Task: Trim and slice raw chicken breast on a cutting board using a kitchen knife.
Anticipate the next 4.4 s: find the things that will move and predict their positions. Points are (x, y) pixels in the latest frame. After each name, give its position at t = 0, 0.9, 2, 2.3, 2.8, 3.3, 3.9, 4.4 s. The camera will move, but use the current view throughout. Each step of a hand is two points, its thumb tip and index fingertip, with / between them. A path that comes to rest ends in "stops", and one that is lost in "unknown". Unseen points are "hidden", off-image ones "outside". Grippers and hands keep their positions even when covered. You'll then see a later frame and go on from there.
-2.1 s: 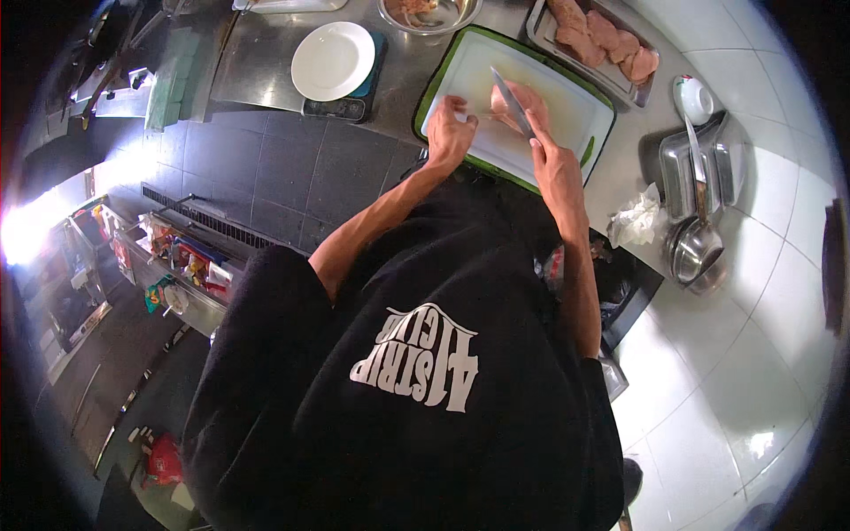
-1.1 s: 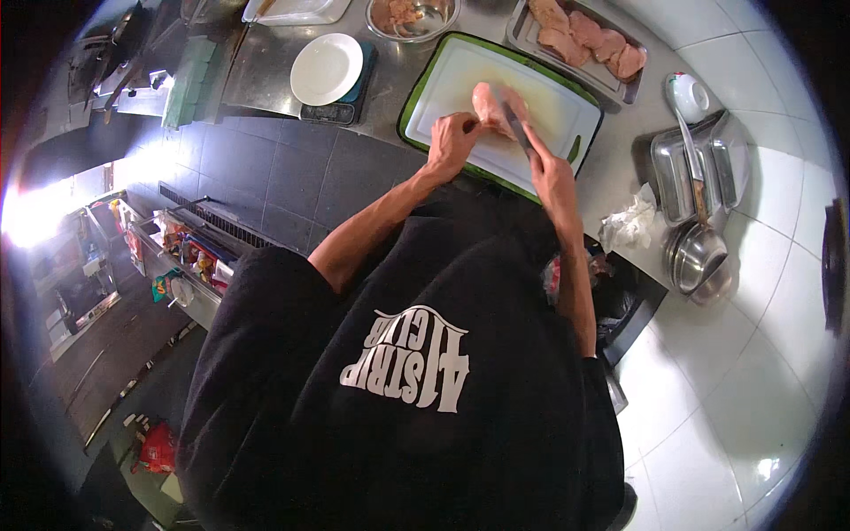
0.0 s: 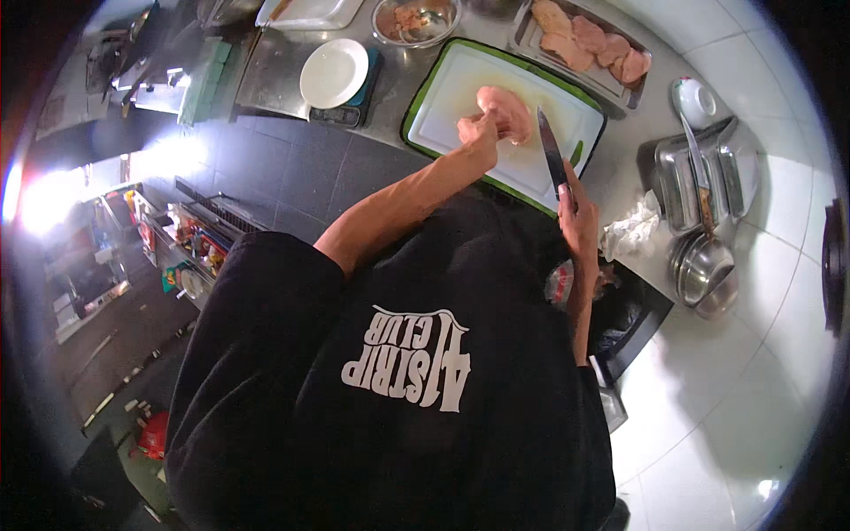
black-handled kitchen knife: (554, 157) (482, 114) (542, 161) (562, 164) (557, 180) (479, 118) (479, 122) (508, 138)
left hand: (494, 107)/(495, 118) (481, 132)/(480, 140) (474, 140)/(472, 150) (479, 123)/(478, 111) (483, 128)/(486, 134) (483, 130)/(487, 137) (486, 129)/(489, 136) (487, 135)/(492, 144)
right hand: (562, 188)/(566, 162) (507, 141)/(499, 116) (586, 191)/(564, 166) (575, 194)/(576, 166) (568, 212)/(575, 186) (505, 140)/(494, 116) (523, 152)/(498, 127) (551, 161)/(520, 138)

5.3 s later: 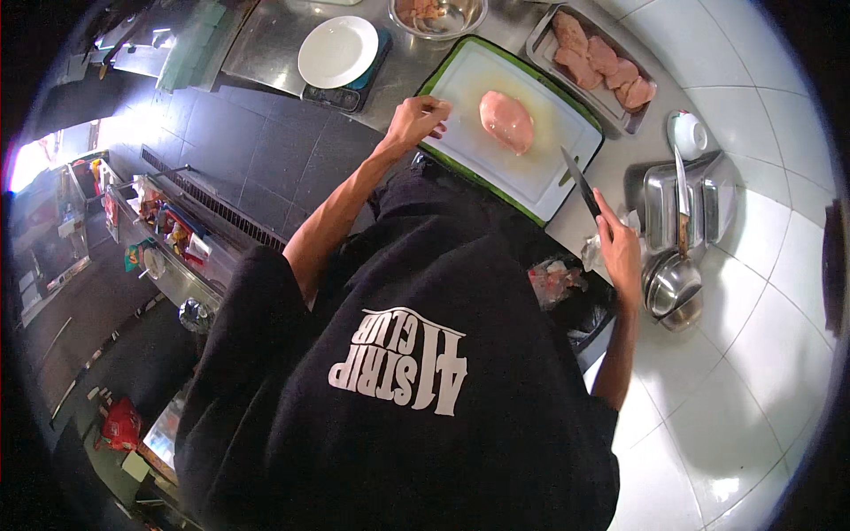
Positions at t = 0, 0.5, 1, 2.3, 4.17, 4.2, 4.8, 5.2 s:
black-handled kitchen knife: (583, 189) (557, 183) hidden (553, 200) (502, 151) (502, 151) (499, 167) (496, 153)
left hand: (449, 109)/(447, 114) (619, 132)/(625, 118) (557, 299)/(569, 307) (514, 121)/(497, 110) (467, 130)/(471, 122) (466, 129)/(470, 120) (490, 138)/(488, 133) (477, 136)/(474, 129)
right hand: (600, 219)/(600, 188) (549, 224)/(556, 207) (512, 189)/(522, 172) (541, 225)/(558, 209) (489, 182)/(508, 164) (490, 183)/(509, 165) (487, 194)/(509, 177) (486, 185)/(504, 167)

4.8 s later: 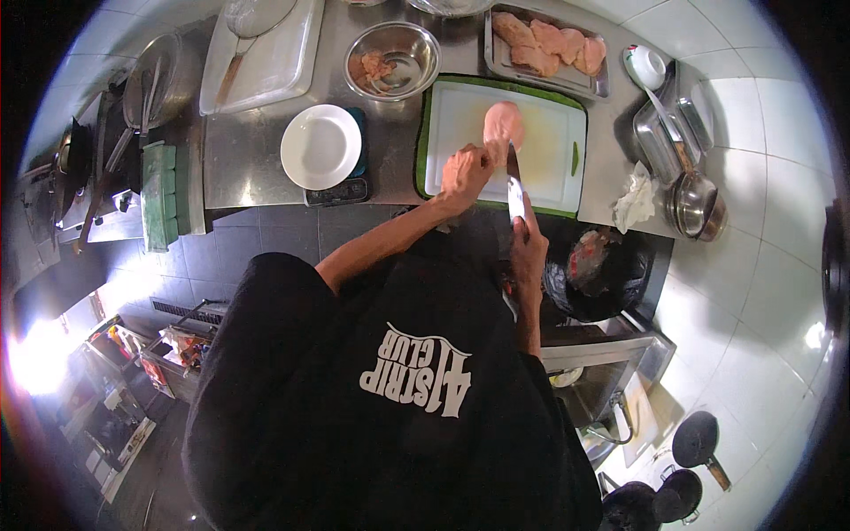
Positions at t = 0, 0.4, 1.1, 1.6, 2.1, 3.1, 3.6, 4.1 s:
black-handled kitchen knife: (515, 189) (505, 177) (489, 174) (531, 206) (556, 210) (579, 199) (589, 194) (586, 181)
raw chicken breast: (503, 130) (501, 131) (502, 133) (502, 133) (502, 133) (502, 133) (502, 133) (525, 133)
left hand: (491, 164)/(486, 159) (479, 168)/(472, 162) (478, 168)/(474, 163) (492, 157)/(493, 152) (488, 127)/(490, 117) (616, 293)/(630, 286) (471, 121)/(451, 114) (531, 133)/(513, 124)
right hand: (517, 217)/(528, 193) (511, 209)/(518, 185) (501, 208)/(502, 179) (531, 245)/(540, 219) (553, 242)/(564, 220) (548, 236)/(545, 232) (584, 228)/(596, 207) (583, 213)/(594, 192)

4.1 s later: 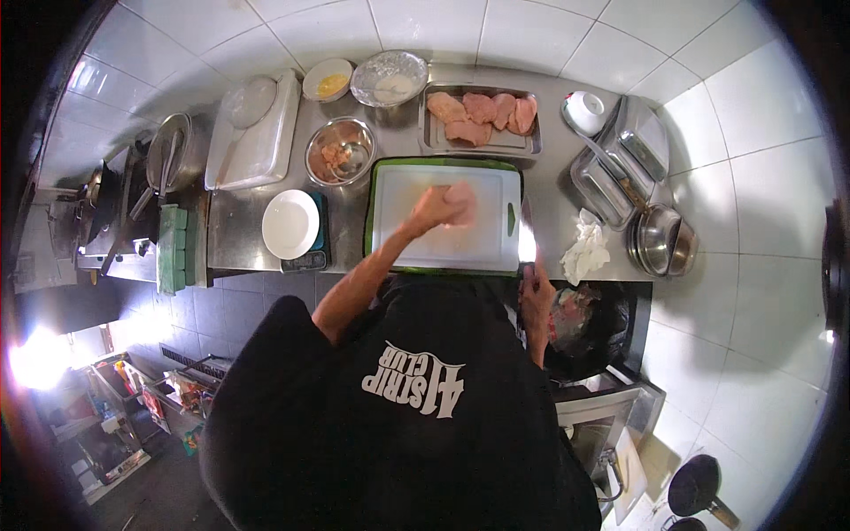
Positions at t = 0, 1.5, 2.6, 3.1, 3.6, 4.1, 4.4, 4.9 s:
black-handled kitchen knife: (527, 239) (457, 232) (449, 248) (449, 251) (415, 230) (410, 228) (430, 261) (439, 254)
left hand: (466, 202)/(455, 197) (426, 221)/(426, 208) (416, 231)/(413, 231) (394, 252)/(406, 232) (402, 236)/(399, 224) (408, 231)/(405, 222) (400, 215)/(402, 206) (418, 210)/(414, 201)
right hand: (527, 271)/(537, 248) (468, 263)/(471, 238) (456, 279)/(462, 254) (455, 285)/(462, 260) (423, 258)/(426, 231) (424, 264)/(421, 233) (438, 291)/(440, 263) (444, 287)/(450, 260)

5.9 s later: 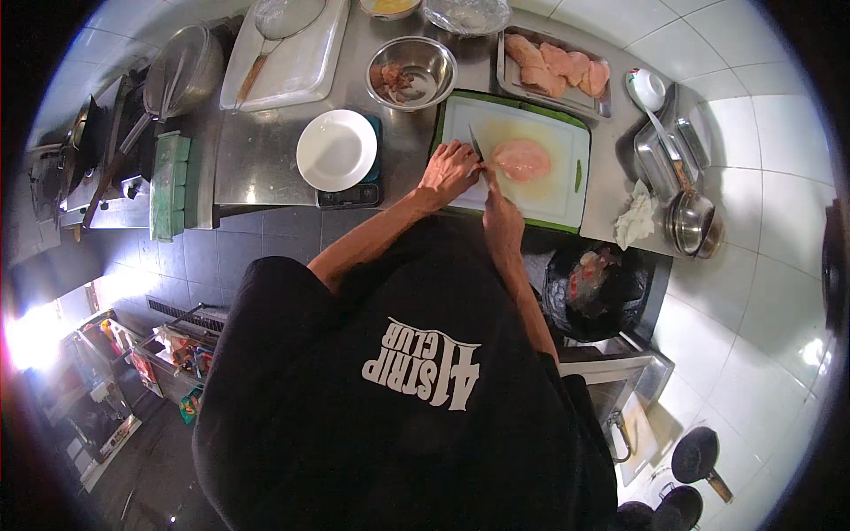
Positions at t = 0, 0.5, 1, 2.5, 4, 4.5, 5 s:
black-handled kitchen knife: (481, 158) (509, 214) (514, 209) (531, 210) (570, 234) (560, 225) (529, 187)
raw chicken breast: (522, 159) (522, 159) (522, 159) (522, 159) (563, 161) (521, 160) (519, 159)
left hand: (475, 174)/(475, 161) (462, 170)/(472, 159) (460, 170)/(460, 161) (479, 111)/(487, 99) (574, 157)/(568, 155) (485, 136)/(481, 131) (504, 157)/(500, 164)
right hand: (489, 198)/(495, 166) (513, 253)/(519, 224) (518, 247)/(527, 220) (530, 250)/(542, 225) (560, 263)/(575, 244) (557, 259)/(570, 238) (532, 213)/(540, 192)

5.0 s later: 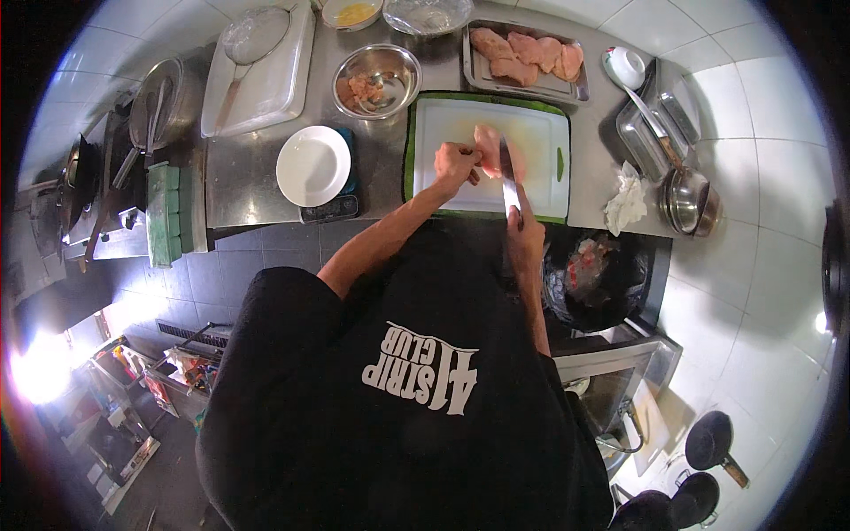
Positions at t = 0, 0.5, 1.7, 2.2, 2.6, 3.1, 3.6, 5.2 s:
black-handled kitchen knife: (509, 181) (481, 150) (483, 175) (484, 178) (478, 164) (493, 198) (545, 235) (619, 260)
left hand: (482, 153)/(480, 160) (473, 156)/(472, 163) (473, 163)/(470, 165) (473, 166)/(469, 167) (473, 167)/(469, 167) (455, 150)/(454, 155) (506, 150)/(511, 162) (465, 158)/(462, 152)
right hand: (514, 207)/(521, 184) (488, 183)/(495, 154) (489, 206)/(494, 175) (489, 212)/(491, 176) (485, 201)/(489, 165) (505, 246)/(510, 212) (537, 267)/(553, 245) (606, 288)/(620, 274)

